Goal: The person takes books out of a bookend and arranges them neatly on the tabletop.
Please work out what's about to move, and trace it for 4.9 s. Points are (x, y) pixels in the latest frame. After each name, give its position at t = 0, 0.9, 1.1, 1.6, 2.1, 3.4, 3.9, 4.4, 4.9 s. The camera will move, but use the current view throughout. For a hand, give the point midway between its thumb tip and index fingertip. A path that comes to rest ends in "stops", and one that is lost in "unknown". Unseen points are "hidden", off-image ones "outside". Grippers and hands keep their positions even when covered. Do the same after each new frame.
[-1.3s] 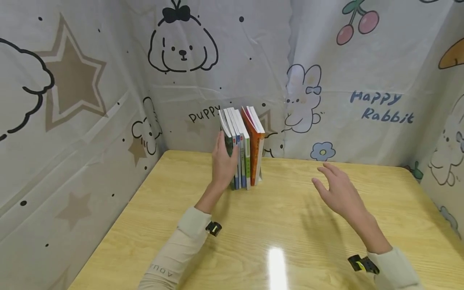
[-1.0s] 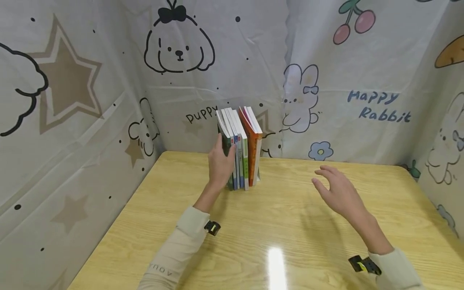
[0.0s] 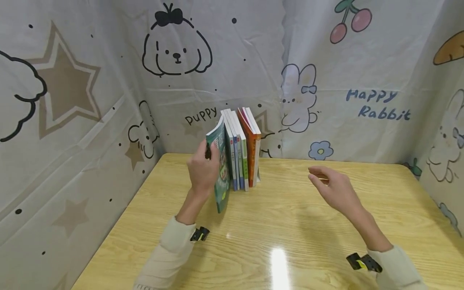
teal picture-writing workbook: (220, 164) (225, 169) (232, 171) (266, 180) (273, 184) (296, 197) (298, 202) (298, 206) (298, 208)
left hand: (210, 146) (200, 141) (208, 142) (233, 147) (242, 150) (224, 145) stops
right hand: (301, 172) (296, 167) (294, 166) (285, 165) (293, 171) (311, 184) (312, 189) (313, 195) (313, 199)

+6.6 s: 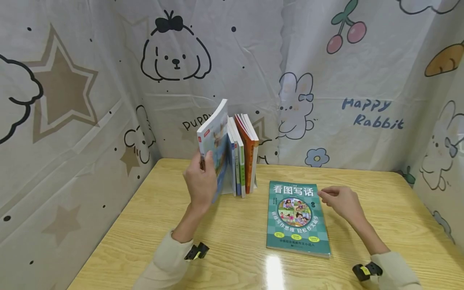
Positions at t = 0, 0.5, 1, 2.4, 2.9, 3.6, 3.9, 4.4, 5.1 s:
light blue fable book with bird cover: (215, 151) (217, 145) (211, 139) (273, 175) (281, 183) (295, 194) (298, 199) (303, 205) (299, 210)
left hand: (207, 151) (201, 148) (188, 146) (243, 165) (242, 160) (237, 157) (235, 157) stops
right hand: (311, 190) (306, 177) (306, 176) (288, 176) (296, 182) (308, 189) (310, 194) (314, 200) (310, 206)

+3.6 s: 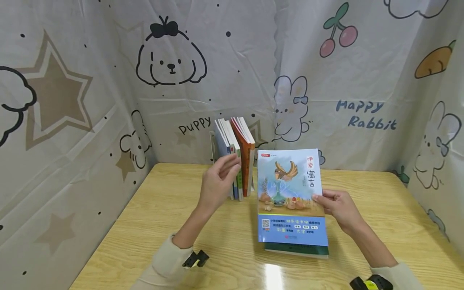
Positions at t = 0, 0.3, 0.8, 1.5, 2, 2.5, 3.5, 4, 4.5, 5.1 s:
light blue fable book with bird cover: (291, 196) (295, 202) (300, 208) (295, 209) (294, 212) (292, 213) (289, 211) (290, 216) stops
pale blue storybook with colorful figures: (224, 147) (224, 147) (224, 147) (224, 147) (224, 147) (224, 147) (223, 155) (219, 156) (214, 156) (207, 145)
left hand: (233, 160) (232, 160) (231, 161) (229, 161) (226, 158) (223, 153) (223, 153) (219, 158) (211, 156) (195, 144)
right hand: (304, 190) (307, 195) (311, 202) (307, 207) (305, 209) (305, 210) (308, 217) (309, 219) (313, 210) (306, 196)

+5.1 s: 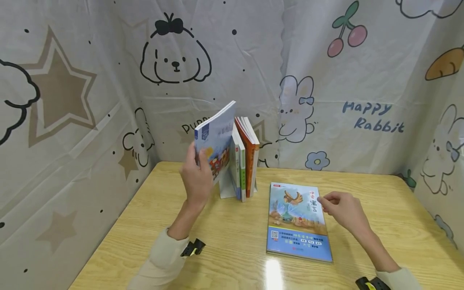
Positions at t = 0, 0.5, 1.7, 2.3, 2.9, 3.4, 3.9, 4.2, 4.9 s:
pale blue storybook with colorful figures: (216, 148) (217, 143) (268, 176) (274, 182) (289, 190) (297, 199) (304, 206) (305, 210) (302, 215)
left hand: (199, 144) (189, 140) (232, 157) (237, 159) (231, 155) (224, 153) (220, 150) (222, 150) (226, 153)
right hand: (311, 198) (309, 194) (282, 179) (291, 187) (304, 189) (310, 196) (316, 202) (317, 206) (315, 211)

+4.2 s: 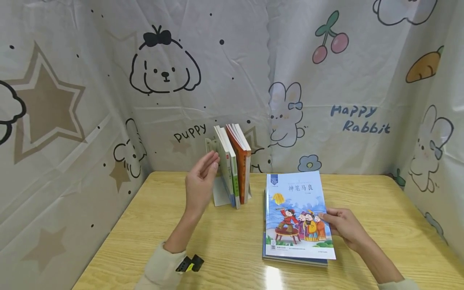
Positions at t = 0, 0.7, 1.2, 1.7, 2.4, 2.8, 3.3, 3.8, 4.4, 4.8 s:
pale blue storybook with colorful figures: (298, 213) (295, 219) (295, 220) (294, 222) stops
fable book with tree cover: (225, 164) (225, 164) (225, 164) (225, 164) (226, 166) (222, 170) (219, 167) (214, 161) (208, 157) (208, 157)
left hand: (212, 157) (217, 160) (219, 160) (223, 162) (225, 169) (217, 172) (211, 170) (202, 162) (191, 159) (185, 158)
right hand: (310, 209) (309, 215) (306, 217) (308, 223) (312, 219) (314, 210) (313, 201) (311, 198) (306, 197) (305, 197)

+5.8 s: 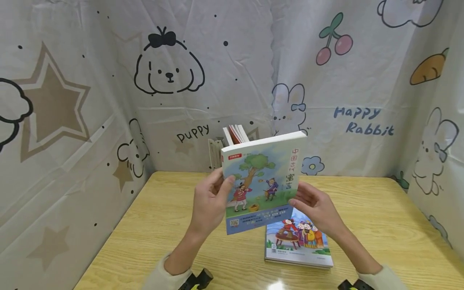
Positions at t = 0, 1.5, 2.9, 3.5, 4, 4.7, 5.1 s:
fable book with tree cover: (262, 183) (298, 204) (296, 222) (295, 225) stops
white book with green spine: (228, 138) (228, 138) (228, 138) (228, 138) (228, 138) (228, 168) (225, 170)
left hand: (230, 172) (231, 168) (228, 169) (228, 163) (229, 159) (225, 163) (221, 164)
right hand: (284, 189) (311, 206) (306, 221) (308, 223) (315, 222) (319, 217) (315, 211)

